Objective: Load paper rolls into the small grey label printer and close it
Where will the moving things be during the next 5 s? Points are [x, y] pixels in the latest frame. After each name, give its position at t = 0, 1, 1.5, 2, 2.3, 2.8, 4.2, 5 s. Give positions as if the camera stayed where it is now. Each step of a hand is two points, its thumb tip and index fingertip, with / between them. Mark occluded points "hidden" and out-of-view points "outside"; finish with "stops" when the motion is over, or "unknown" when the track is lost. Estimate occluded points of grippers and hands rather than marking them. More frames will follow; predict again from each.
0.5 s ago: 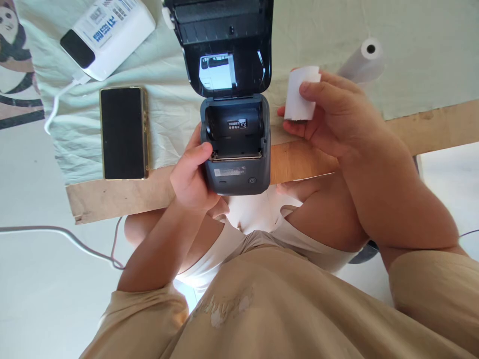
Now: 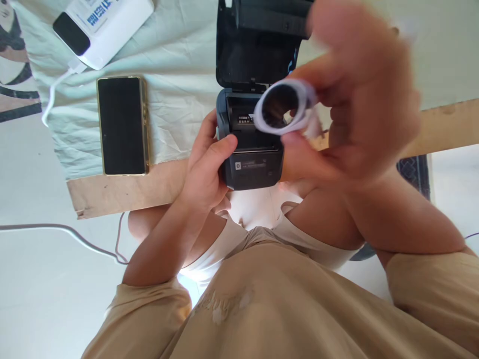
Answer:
small grey label printer: [250, 132] [246, 131] [241, 134] [243, 138] [245, 136] [264, 128] [277, 122] [268, 119]
small white paper roll: [292, 104] [248, 148] [246, 168] [247, 180] [250, 175] [270, 171] [279, 164] [271, 123]
left hand: [229, 118]/[234, 117] [247, 145]/[228, 112] [237, 135]/[220, 111] [219, 118]/[232, 116] [212, 106]/[240, 127] [256, 111]/[250, 110] [240, 115]/[247, 111] [240, 104]/[248, 111]

